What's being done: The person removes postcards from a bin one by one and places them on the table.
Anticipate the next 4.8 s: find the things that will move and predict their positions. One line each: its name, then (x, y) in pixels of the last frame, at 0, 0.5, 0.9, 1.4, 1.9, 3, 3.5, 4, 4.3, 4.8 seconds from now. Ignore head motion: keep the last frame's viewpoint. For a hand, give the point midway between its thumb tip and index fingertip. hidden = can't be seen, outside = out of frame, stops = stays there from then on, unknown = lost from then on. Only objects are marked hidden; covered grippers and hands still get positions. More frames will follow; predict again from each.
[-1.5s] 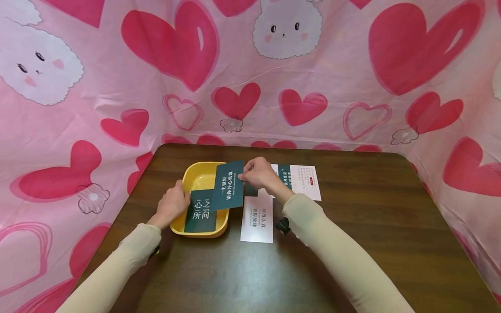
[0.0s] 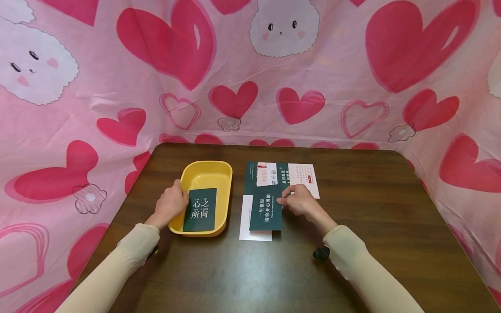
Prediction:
dark green postcard with two lines of text (一生很短): (266, 208) (268, 215) (268, 217) (269, 218) (267, 218) (267, 217) (269, 217) (266, 222) stops
right hand: (280, 201) (282, 209) (282, 212) (283, 217) (284, 218) (285, 217) (285, 215) (281, 199) (271, 188) (247, 175)

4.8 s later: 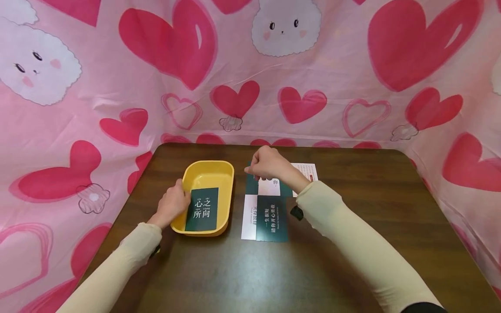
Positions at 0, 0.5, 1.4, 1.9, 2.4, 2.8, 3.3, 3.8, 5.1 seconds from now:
dark green postcard with four large characters (心之所向): (202, 210) (202, 210) (202, 210) (202, 210) (202, 211) (204, 211) (204, 210) (198, 208) (219, 191)
right hand: (249, 174) (223, 169) (198, 188) (202, 202) (208, 199) (205, 202) (207, 201) (210, 192) (228, 176)

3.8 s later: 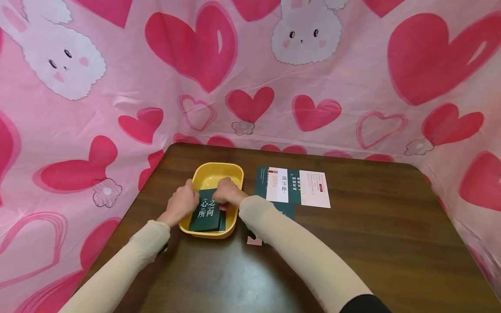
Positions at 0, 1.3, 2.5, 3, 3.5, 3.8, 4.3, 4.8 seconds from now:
dark green postcard with four large characters (心之所向): (206, 210) (228, 194) (265, 194) (280, 205) (290, 216) (290, 221) (290, 226) (291, 226)
right hand: (218, 194) (238, 179) (278, 184) (294, 195) (305, 207) (304, 212) (305, 220) (305, 225)

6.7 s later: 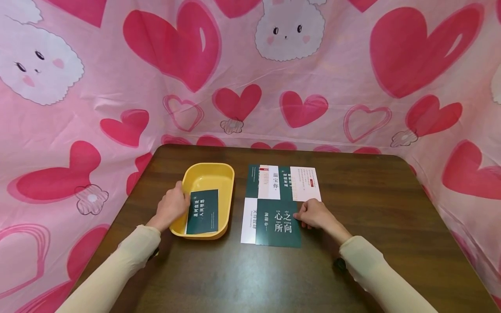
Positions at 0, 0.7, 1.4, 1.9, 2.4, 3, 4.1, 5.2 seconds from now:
dark green postcard with two lines of text (星河滚烫): (203, 212) (203, 212) (203, 212) (203, 212) (203, 212) (203, 212) (198, 211) (205, 202)
right hand: (299, 221) (294, 204) (279, 179) (244, 162) (218, 167) (205, 191) (205, 200) (211, 192)

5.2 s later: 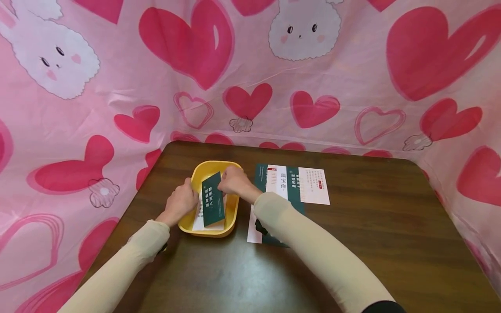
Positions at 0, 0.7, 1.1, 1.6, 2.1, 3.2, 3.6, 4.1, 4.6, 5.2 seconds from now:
dark green postcard with two lines of text (星河滚烫): (213, 199) (222, 193) (229, 192) (241, 194) (254, 194) (290, 213) (297, 219) (300, 223) (302, 226) (302, 227)
right hand: (220, 190) (231, 185) (238, 183) (251, 186) (267, 186) (304, 206) (312, 213) (313, 218) (316, 223) (317, 226)

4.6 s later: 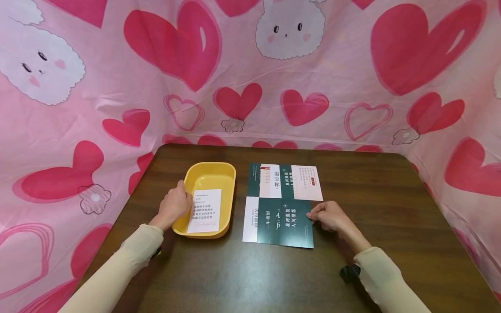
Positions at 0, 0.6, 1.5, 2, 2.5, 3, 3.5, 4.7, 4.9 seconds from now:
right hand: (310, 220) (311, 223) (312, 221) (312, 220) (312, 206) (283, 169) (237, 155) (204, 192) (203, 193)

